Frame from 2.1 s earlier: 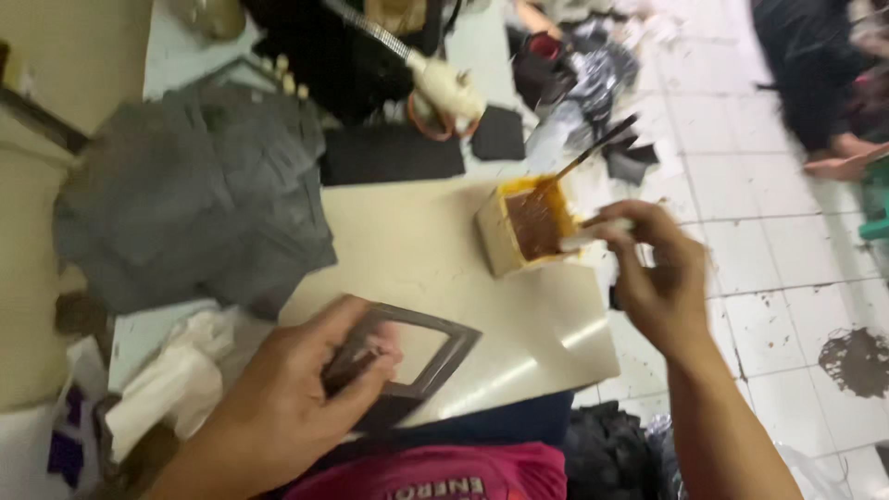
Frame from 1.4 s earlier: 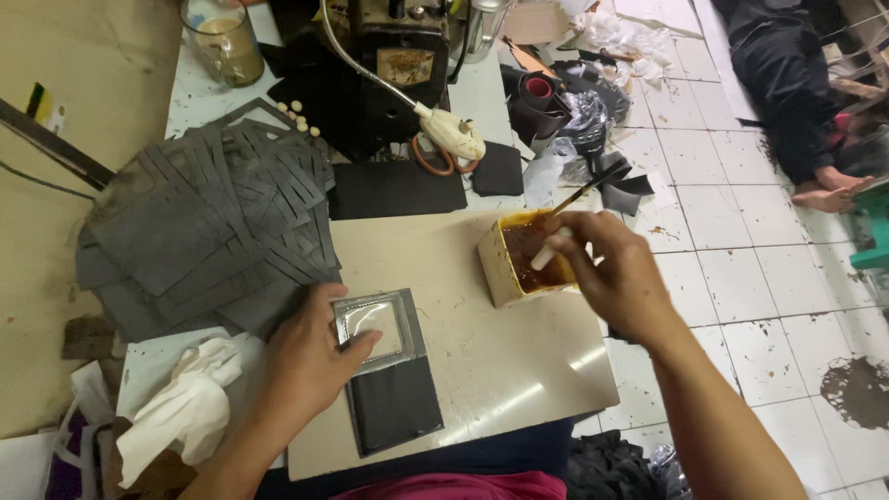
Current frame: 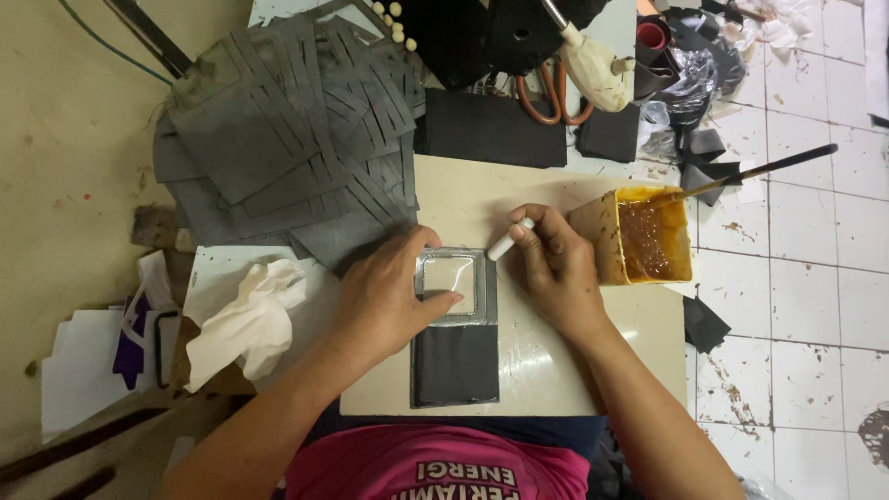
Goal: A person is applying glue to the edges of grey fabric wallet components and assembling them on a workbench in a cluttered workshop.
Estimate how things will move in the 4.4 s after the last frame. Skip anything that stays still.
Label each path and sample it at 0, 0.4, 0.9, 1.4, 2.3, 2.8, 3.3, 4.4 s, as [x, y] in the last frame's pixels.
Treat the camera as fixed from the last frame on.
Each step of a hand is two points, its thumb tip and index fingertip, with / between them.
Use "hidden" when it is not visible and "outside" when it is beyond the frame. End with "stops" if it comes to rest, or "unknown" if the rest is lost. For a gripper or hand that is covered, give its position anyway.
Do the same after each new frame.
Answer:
grey wallet panel with clear window: [456, 326] [454, 328] [453, 326] [453, 327] [452, 326] [453, 327] [454, 326] [454, 302]
small white glue applicator: [508, 240] [508, 292] [506, 243] [501, 293] [498, 311] [508, 251] [501, 331] [676, 233]
left hand: [450, 312]/[437, 255] [447, 309]/[436, 254] [448, 313]/[437, 259] [448, 312]/[436, 258] [448, 311]/[436, 257] [448, 311]/[436, 257] [448, 310]/[437, 258] [440, 273]/[432, 231]
right hand: [517, 236]/[512, 226] [508, 289]/[507, 280] [512, 242]/[509, 235] [496, 296]/[499, 286] [488, 319]/[492, 308] [508, 253]/[506, 246] [497, 333]/[498, 327] [677, 238]/[679, 228]

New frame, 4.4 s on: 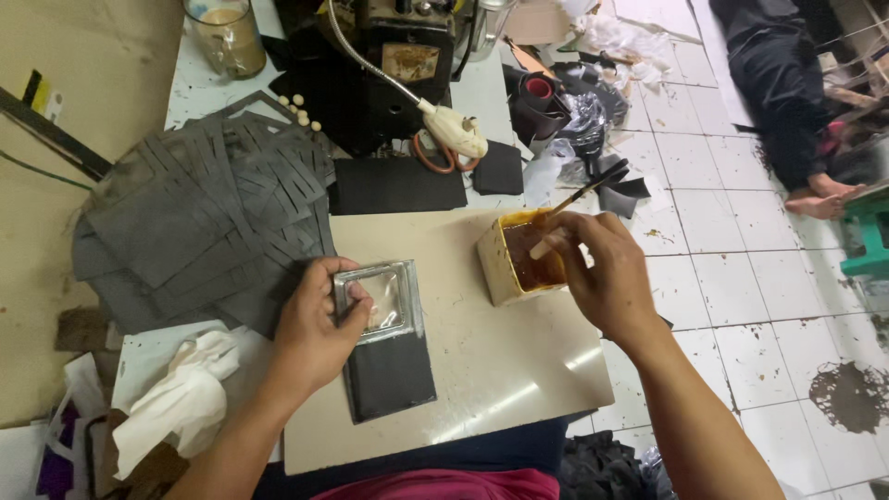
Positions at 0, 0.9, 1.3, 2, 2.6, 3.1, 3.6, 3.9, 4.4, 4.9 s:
grey wallet panel with clear window: [385, 340] [385, 341] [385, 341] [385, 344] [386, 343] [414, 366] [396, 384] stops
small white glue applicator: [549, 243] [461, 337] [425, 326] [433, 379] [444, 413] [612, 313] [578, 287] [569, 299] stops
black rectangular sheet: [397, 185] [397, 185] [397, 185] [397, 185] [397, 185] [397, 185] [397, 185] [397, 185] [401, 189] [417, 190]
left hand: [367, 316]/[353, 279] [393, 345]/[359, 279] [389, 349]/[357, 277] [385, 347]/[355, 276] [387, 345]/[361, 286] [388, 386]/[355, 328] [326, 387]/[299, 323] [373, 266]/[370, 247] [402, 200]/[408, 207] [408, 197]/[417, 199]
right hand: [551, 247]/[549, 238] [463, 338]/[456, 333] [419, 332]/[418, 322] [426, 384]/[435, 379] [445, 417]/[441, 403] [610, 326]/[625, 326] [568, 299]/[575, 297] [604, 300]/[576, 308] [618, 301]/[598, 295] [621, 306]/[600, 301]

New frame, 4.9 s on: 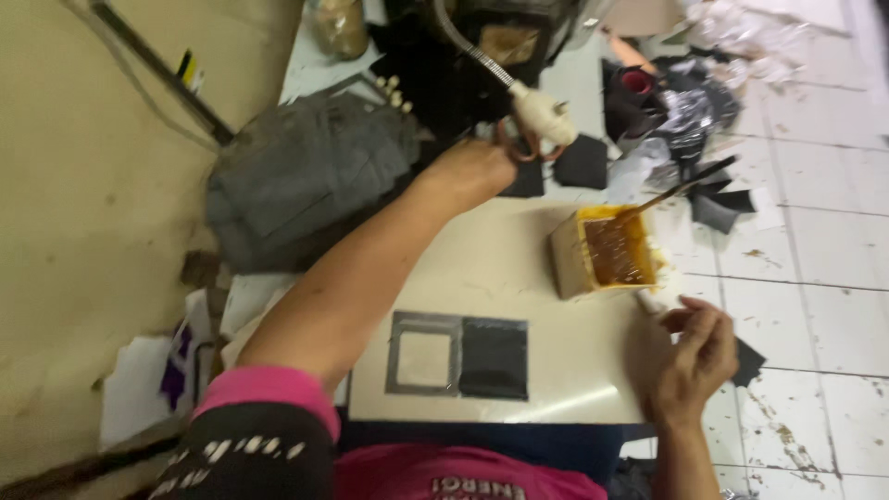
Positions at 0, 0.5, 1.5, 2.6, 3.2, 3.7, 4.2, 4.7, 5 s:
black rectangular sheet: [500, 174] [483, 178] [515, 278] [519, 193] stops
black rectangular lining sheet: hidden hidden hidden [425, 85] [424, 64] [419, 58] [547, 441] [477, 484] [470, 388]
left hand: [490, 179]/[498, 182] [494, 182]/[495, 190] [500, 277]/[501, 267] [443, 122]/[434, 123] [443, 108]/[445, 113] [399, 103]/[400, 119] [378, 374]/[386, 355] [425, 478]/[454, 423] [420, 412]/[396, 439]
right hand: [712, 317]/[686, 309] [682, 337]/[685, 329] [569, 366]/[652, 316] [544, 351]/[557, 322] [574, 356]/[577, 330] [574, 362]/[582, 327] [583, 477]/[639, 372] unknown

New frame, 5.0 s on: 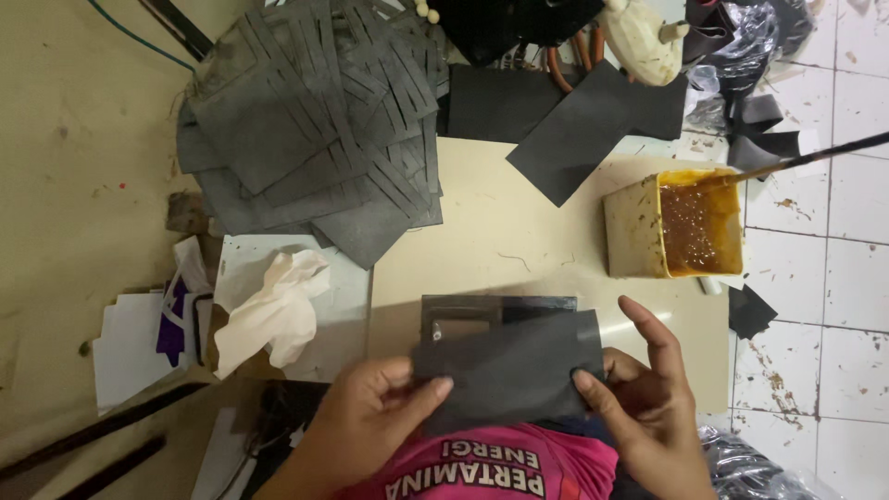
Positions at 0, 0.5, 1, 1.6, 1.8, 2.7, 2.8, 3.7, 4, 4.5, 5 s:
black rectangular lining sheet: [508, 371] [507, 344] [498, 341] [497, 340] [502, 340] [508, 337] [499, 336] [500, 340] [496, 336] [486, 342] [511, 332]
left hand: [450, 395]/[424, 425] [446, 357]/[417, 384] [439, 358]/[412, 386] [440, 356]/[412, 383] [444, 352]/[408, 383] [448, 369]/[450, 323] [450, 376]/[446, 324] [432, 319]/[435, 286] [432, 312]/[428, 263] [431, 349]/[420, 295] [370, 365]/[364, 328]
right hand: [582, 391]/[622, 308] [571, 378]/[623, 320] [562, 371]/[621, 315] [562, 371]/[625, 316] [563, 373]/[625, 320] [434, 407]/[464, 313] [483, 394]/[517, 310] [515, 345]/[548, 272] [413, 339]/[431, 268] [453, 349]/[481, 257] [390, 376]/[409, 265]

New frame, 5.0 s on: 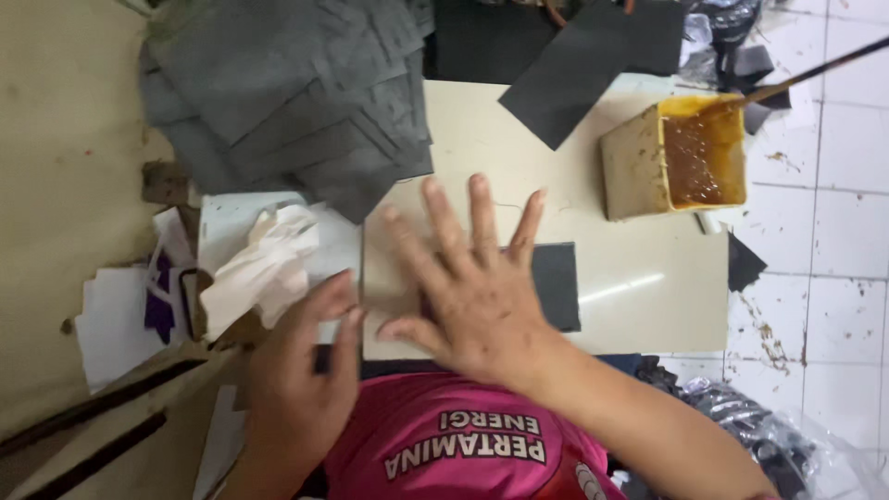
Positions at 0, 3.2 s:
left hand: [361, 326]/[352, 289] [618, 411]/[623, 405]
right hand: [383, 340]/[395, 224] [662, 364]/[688, 332]

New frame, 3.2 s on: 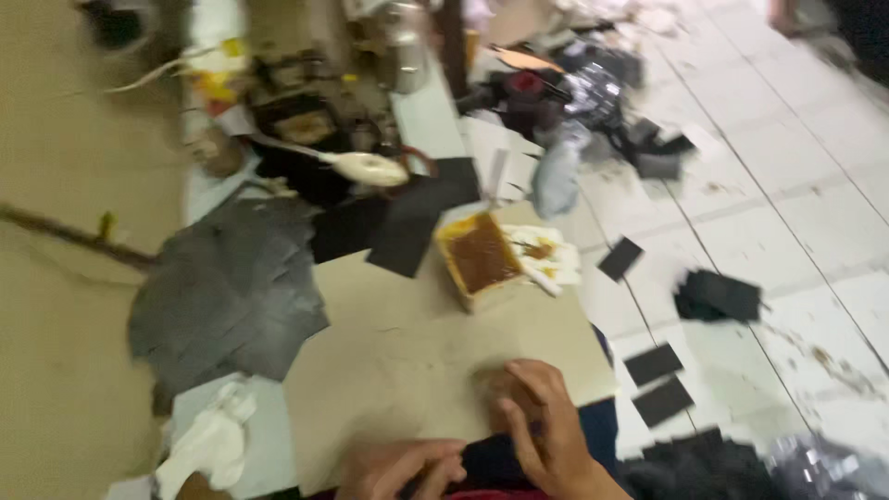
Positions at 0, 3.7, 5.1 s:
crumpled white tissue: [208, 442] [215, 409] [209, 425]
left hand: [454, 466]/[467, 460] [208, 457]/[193, 431] [81, 286]/[74, 290]

